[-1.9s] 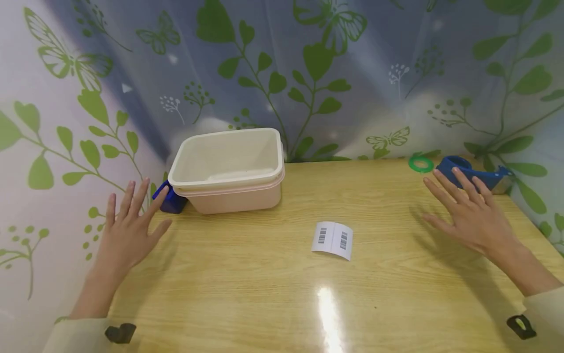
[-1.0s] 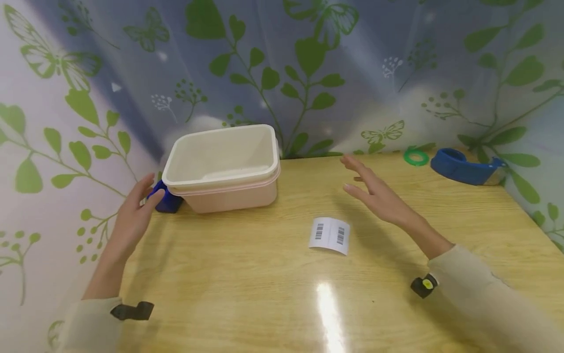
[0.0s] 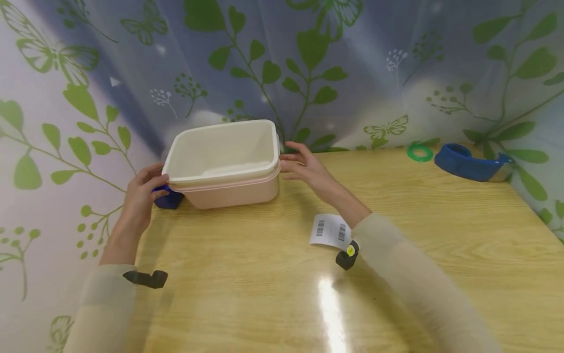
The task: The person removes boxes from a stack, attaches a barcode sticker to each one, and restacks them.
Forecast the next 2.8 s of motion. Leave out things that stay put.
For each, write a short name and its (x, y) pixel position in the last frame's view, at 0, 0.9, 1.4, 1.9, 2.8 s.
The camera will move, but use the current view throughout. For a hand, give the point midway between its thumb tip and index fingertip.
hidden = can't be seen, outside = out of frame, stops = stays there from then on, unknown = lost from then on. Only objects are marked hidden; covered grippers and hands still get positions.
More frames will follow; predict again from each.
white plastic box: (223, 154) (223, 154) (221, 148) (214, 132) (253, 120)
left hand: (174, 169) (175, 166) (169, 157) (149, 136) (182, 120)
right hand: (285, 154) (278, 155) (280, 147) (283, 127) (336, 115)

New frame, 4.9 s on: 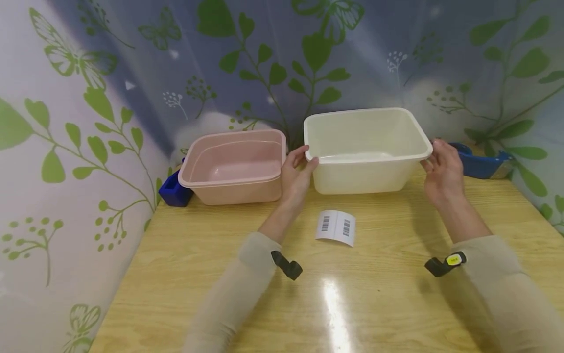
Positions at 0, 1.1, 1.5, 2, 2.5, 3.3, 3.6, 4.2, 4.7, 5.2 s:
barcode sticker backing sheet: (336, 227) (336, 227) (336, 227) (336, 227) (336, 227) (337, 233) (338, 236) (331, 239) (326, 242) (324, 241)
white barcode sticker: (346, 227) (346, 227) (346, 227) (346, 227) (346, 227) (347, 233) (348, 234) (339, 232) (333, 238) hidden
left hand: (311, 153) (306, 162) (304, 175) (314, 195) (331, 207) (333, 214) (330, 217) (320, 224) stops
right hand: (426, 144) (431, 154) (425, 169) (399, 193) (371, 210) (353, 221) (348, 221) (337, 219) (328, 220) (322, 223)

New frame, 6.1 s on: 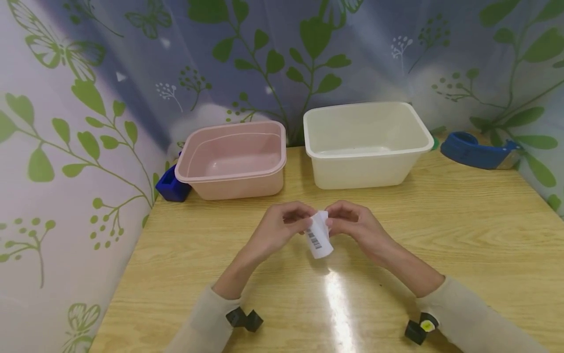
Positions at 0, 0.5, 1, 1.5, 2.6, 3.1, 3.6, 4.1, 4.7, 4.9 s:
barcode sticker backing sheet: (318, 236) (315, 234) (301, 223) (290, 219) (294, 241) stops
white barcode sticker: hidden (325, 220) (324, 211) (327, 208) (329, 207) (309, 204) (279, 209) (267, 213) (256, 211) (252, 209)
left hand: (313, 216) (307, 218) (289, 214) (275, 215) (275, 223) (276, 217) (269, 219) (260, 213) (248, 209) (242, 207)
right hand: (323, 217) (324, 217) (331, 212) (339, 206) (337, 202) (319, 200) (291, 201) (279, 204) (269, 201) (268, 202)

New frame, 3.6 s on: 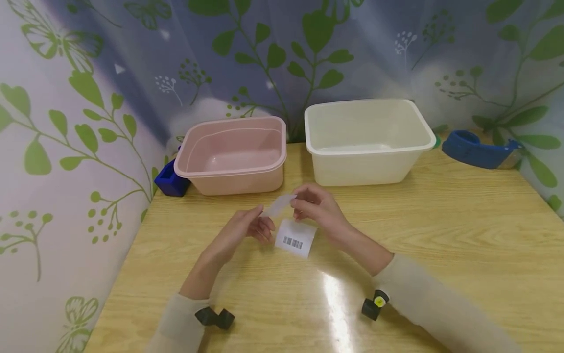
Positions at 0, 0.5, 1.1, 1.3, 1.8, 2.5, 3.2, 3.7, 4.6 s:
white barcode sticker: (279, 206) (267, 210) (256, 208) (252, 205) (244, 201) (238, 196) (231, 192) (230, 189) (229, 187)
left hand: (269, 215) (260, 209) (247, 206) (242, 204) (233, 202) (225, 198) (222, 197) (223, 193) (220, 190)
right hand: (291, 198) (279, 200) (269, 198) (268, 199) (261, 198) (253, 196) (247, 189) stops

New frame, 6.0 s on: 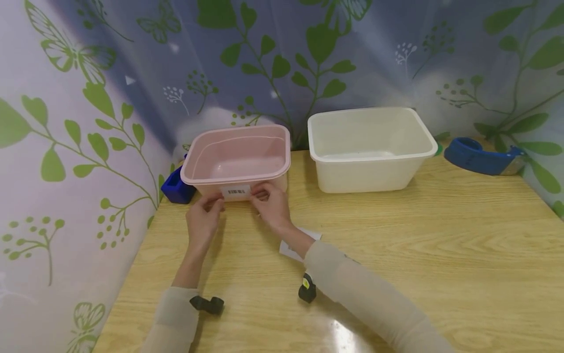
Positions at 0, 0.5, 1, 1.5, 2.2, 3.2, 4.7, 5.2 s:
left hand: (225, 196) (227, 194) (227, 196) (227, 194) (230, 196) (232, 194) (241, 203) (264, 216)
right hand: (253, 194) (244, 194) (249, 195) (248, 192) (251, 196) (247, 195) (259, 201) (281, 206)

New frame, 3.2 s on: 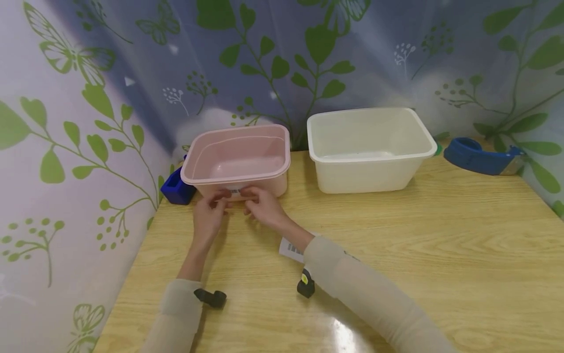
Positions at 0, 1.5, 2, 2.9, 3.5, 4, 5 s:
barcode sticker backing sheet: (293, 248) (293, 248) (293, 248) (300, 245) (304, 232) (305, 211) (304, 215)
left hand: (231, 195) (240, 204) (263, 217) (288, 228) (292, 222) (296, 223) (306, 224)
right hand: (246, 196) (258, 201) (281, 206) (306, 224) (310, 235) (312, 231) (308, 226)

